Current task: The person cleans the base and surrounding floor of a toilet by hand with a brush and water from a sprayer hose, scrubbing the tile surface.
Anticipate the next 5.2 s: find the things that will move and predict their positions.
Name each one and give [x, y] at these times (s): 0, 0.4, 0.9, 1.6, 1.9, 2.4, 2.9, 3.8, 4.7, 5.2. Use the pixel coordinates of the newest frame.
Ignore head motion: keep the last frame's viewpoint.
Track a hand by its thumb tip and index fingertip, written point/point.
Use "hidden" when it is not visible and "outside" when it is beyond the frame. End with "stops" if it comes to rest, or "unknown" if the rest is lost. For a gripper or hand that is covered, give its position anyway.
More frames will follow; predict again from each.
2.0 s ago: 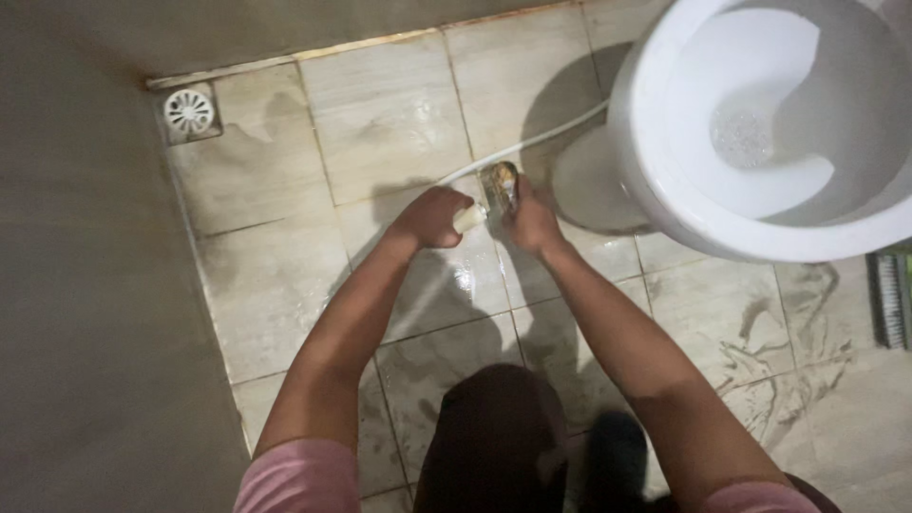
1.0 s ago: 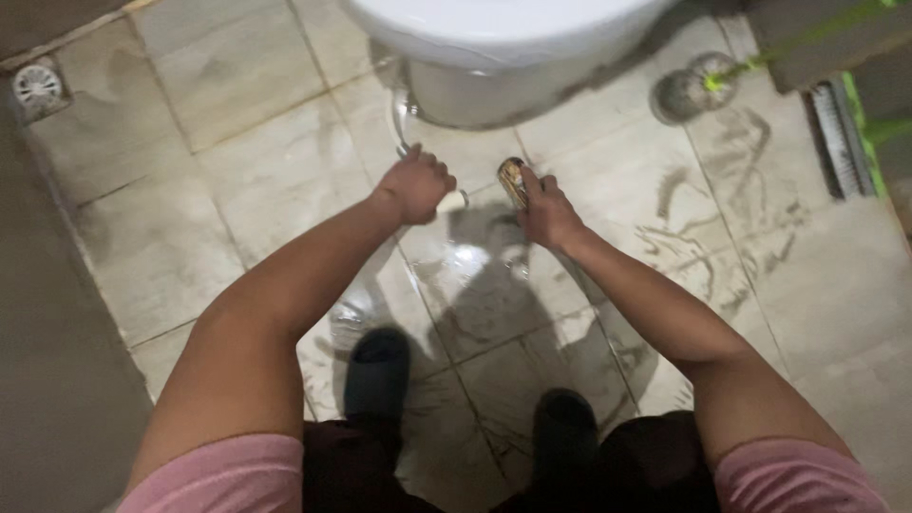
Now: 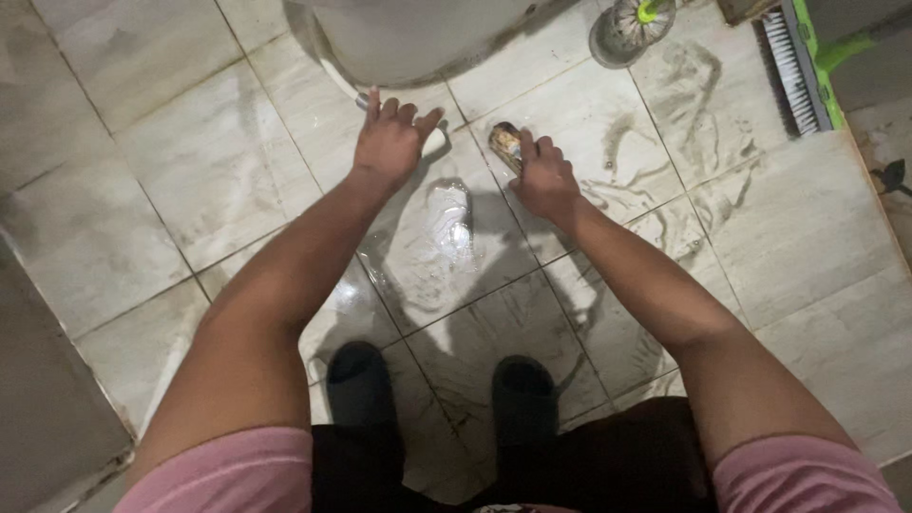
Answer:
white sprayer with hose: [432, 141] [436, 137] [440, 155] [412, 164] [402, 147] [400, 148] [402, 154] [412, 151] [391, 159] [386, 147]
small hand scrub brush: [509, 148] [513, 141] [506, 169] [465, 159] [485, 152] [439, 156] [488, 164] [452, 145] [475, 131] [454, 192]
left hand: [414, 136]/[437, 114] [419, 138]/[439, 128] [422, 148]/[425, 147] [390, 170]/[396, 158] [383, 153]/[389, 142] [384, 151]/[384, 143] [387, 156]/[389, 148] [392, 162]/[396, 149] [376, 165]/[375, 153] [362, 155]/[367, 145]
right hand: [513, 185]/[529, 129] [518, 162]/[534, 120] [496, 195]/[531, 159] [459, 185]/[487, 147] [478, 176]/[505, 139] [438, 184]/[459, 149] [484, 188]/[508, 156] [468, 175]/[469, 130] [479, 156]/[487, 117] [468, 215]/[469, 184]

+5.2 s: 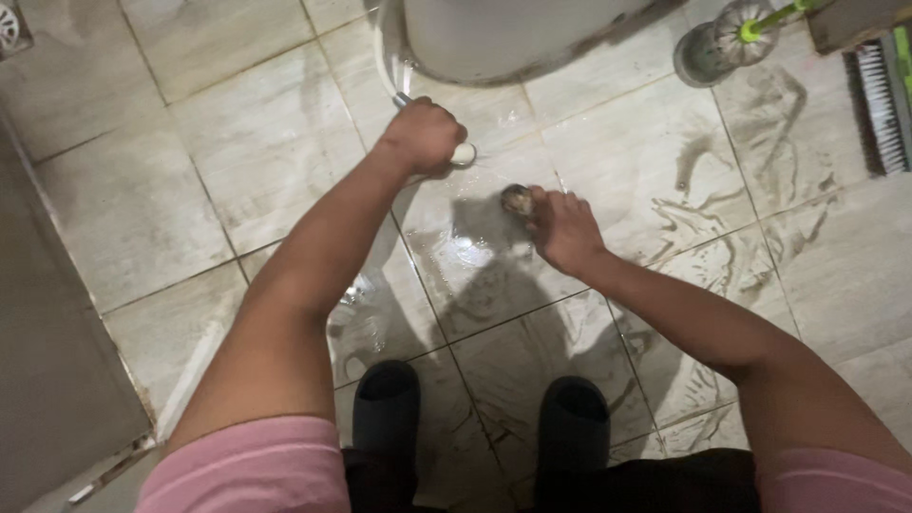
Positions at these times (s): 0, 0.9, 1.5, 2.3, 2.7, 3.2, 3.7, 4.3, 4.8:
white sprayer with hose: [462, 154] [450, 161] [493, 156] [480, 161] [439, 153] [378, 145] [332, 122] [345, 109] [375, 97]
small hand scrub brush: [523, 204] [553, 160] [568, 196] [531, 182] [543, 138] [454, 190] [413, 120] [462, 129] [439, 83]
left hand: [438, 161]/[443, 151] [433, 164]/[435, 157] [471, 160]/[475, 152] [460, 170]/[464, 156] [425, 167]/[425, 153] [359, 152]/[362, 142] [324, 136]/[321, 124] [324, 113]/[336, 105] [363, 110]/[363, 97]
right hand: [535, 227]/[539, 196] [554, 182]/[572, 143] [576, 223]/[582, 188] [537, 207]/[549, 164] [543, 161]/[564, 124] [462, 212]/[463, 173] [418, 141]/[433, 100] [466, 150]/[479, 117] [446, 104]/[451, 64]

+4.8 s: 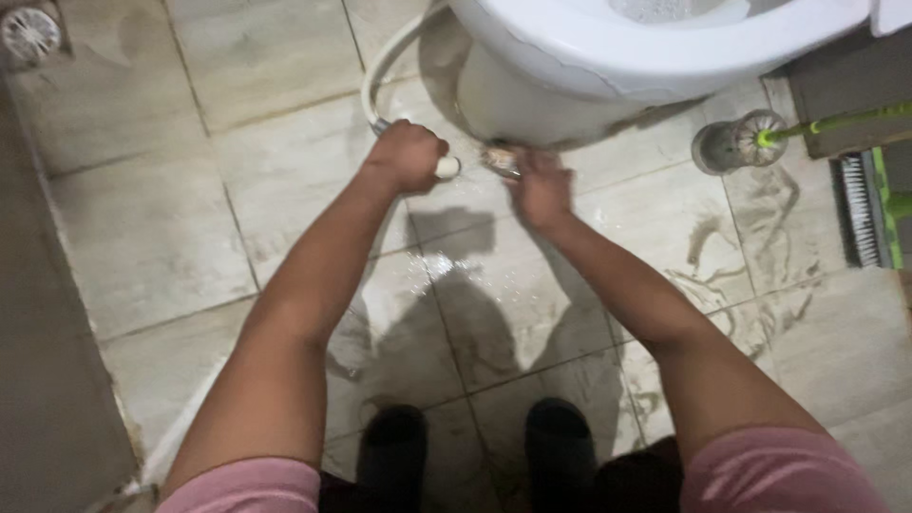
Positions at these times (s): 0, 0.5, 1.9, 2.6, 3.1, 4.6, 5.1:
white sprayer with hose: [446, 167] [465, 161] [435, 195] [497, 183] [511, 181] [378, 215] [333, 210]
small hand scrub brush: [503, 161] [550, 166] [464, 233] [513, 209] [549, 173] [453, 185] [409, 243]
left hand: [433, 177]/[433, 165] [460, 174]/[451, 162] [421, 207]/[421, 195] [492, 196]/[484, 184] [510, 191]/[499, 182] [358, 222]/[365, 211] [310, 216]/[318, 208]
right hand: [506, 180]/[517, 146] [560, 190]/[562, 157] [480, 253]/[470, 216] [539, 226]/[529, 192] [557, 194]/[562, 165] [465, 209]/[467, 167] [428, 265]/[418, 230]

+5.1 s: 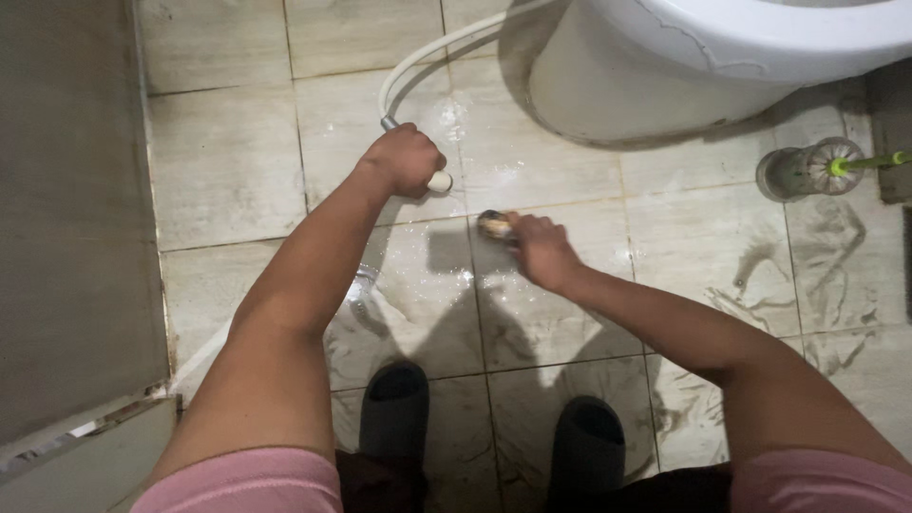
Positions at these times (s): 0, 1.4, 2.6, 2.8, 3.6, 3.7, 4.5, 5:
white sprayer with hose: [437, 181] [358, 151] [344, 163] [352, 163] [466, 186] [482, 191] [589, 224] [641, 232]
small hand scrub brush: [499, 227] [430, 138] [400, 221] [441, 169] [526, 218] [549, 222] [640, 254] [685, 233]
left hand: [417, 183]/[424, 177] [338, 155]/[347, 146] [319, 168]/[333, 158] [330, 165]/[344, 156] [452, 193]/[454, 185] [465, 197]/[468, 189] [575, 230]/[574, 221] [628, 241]/[626, 230]
right hand: [512, 251]/[510, 215] [439, 163]/[445, 127] [419, 230]/[403, 213] [459, 191]/[455, 156] [528, 242]/[545, 208] [548, 244]/[568, 211] [648, 277]/[662, 250] [689, 258]/[708, 226]

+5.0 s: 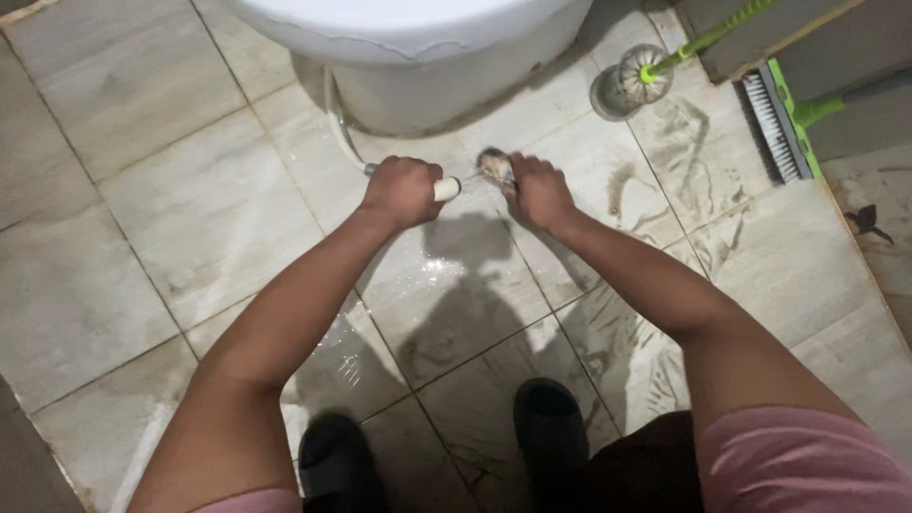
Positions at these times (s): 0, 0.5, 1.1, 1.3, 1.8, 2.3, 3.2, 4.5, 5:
white sprayer with hose: [445, 190] [472, 192] [519, 196] [532, 197] [539, 199] [543, 203] [532, 204] [558, 192] [562, 200]
small hand scrub brush: [499, 171] [522, 209] [561, 182] [566, 181] [556, 173] [554, 183] [536, 200] [575, 183] [614, 192]
left hand: [436, 202]/[431, 192] [462, 202]/[457, 197] [510, 209]/[504, 201] [530, 216]/[517, 204] [531, 214]/[524, 203] [543, 220]/[528, 205] [515, 212]/[512, 207] [549, 204]/[544, 191] [552, 214]/[545, 203]
right hand: [512, 193]/[517, 156] [532, 224]/[532, 200] [569, 209]/[579, 174] [571, 207]/[583, 171] [563, 198]/[574, 160] [560, 203]/[569, 170] [532, 228]/[555, 201] [560, 207]/[595, 181] [602, 210]/[629, 198]

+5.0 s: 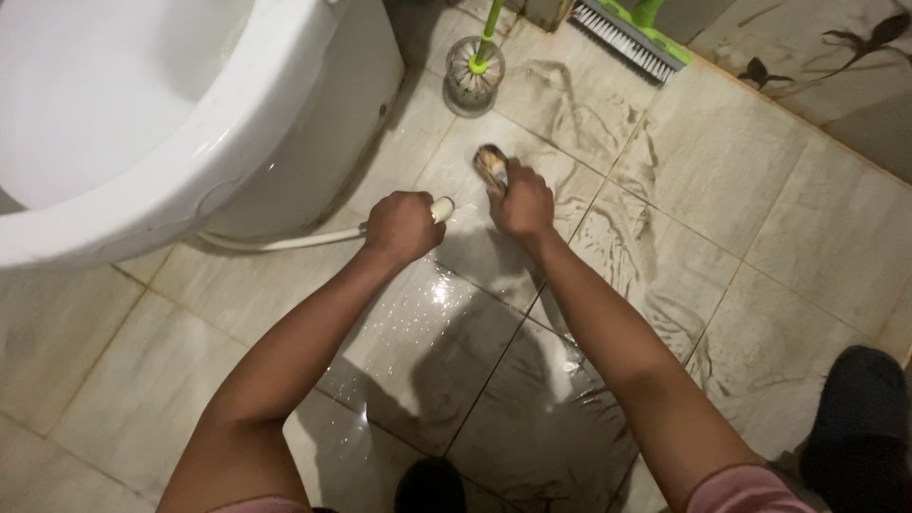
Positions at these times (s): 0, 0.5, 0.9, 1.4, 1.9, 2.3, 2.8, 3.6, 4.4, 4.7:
white sprayer with hose: [440, 209] [451, 228] [459, 242] [469, 250] [485, 258] [497, 264] [505, 263] [518, 256] [523, 246] [520, 248]
small hand scrub brush: [493, 170] [478, 221] [506, 190] [537, 244] [546, 215] [507, 233] [534, 251] [555, 195] [555, 206] [553, 164]
left hand: [438, 227]/[429, 220] [444, 242]/[441, 240] [451, 259]/[445, 256] [461, 268]/[454, 260] [481, 276]/[474, 267] [489, 280]/[484, 271] [502, 283]/[494, 270] [517, 270]/[509, 262] [523, 261]/[514, 252] [523, 261]/[513, 254]
right hand: [493, 191]/[509, 166] [478, 242]/[497, 212] [499, 211]/[528, 191] [546, 264]/[553, 237] [550, 233]/[561, 209] [517, 254]/[519, 224] [544, 272]/[541, 239] [556, 210]/[568, 188] [562, 222]/[566, 193] [552, 182]/[563, 153]

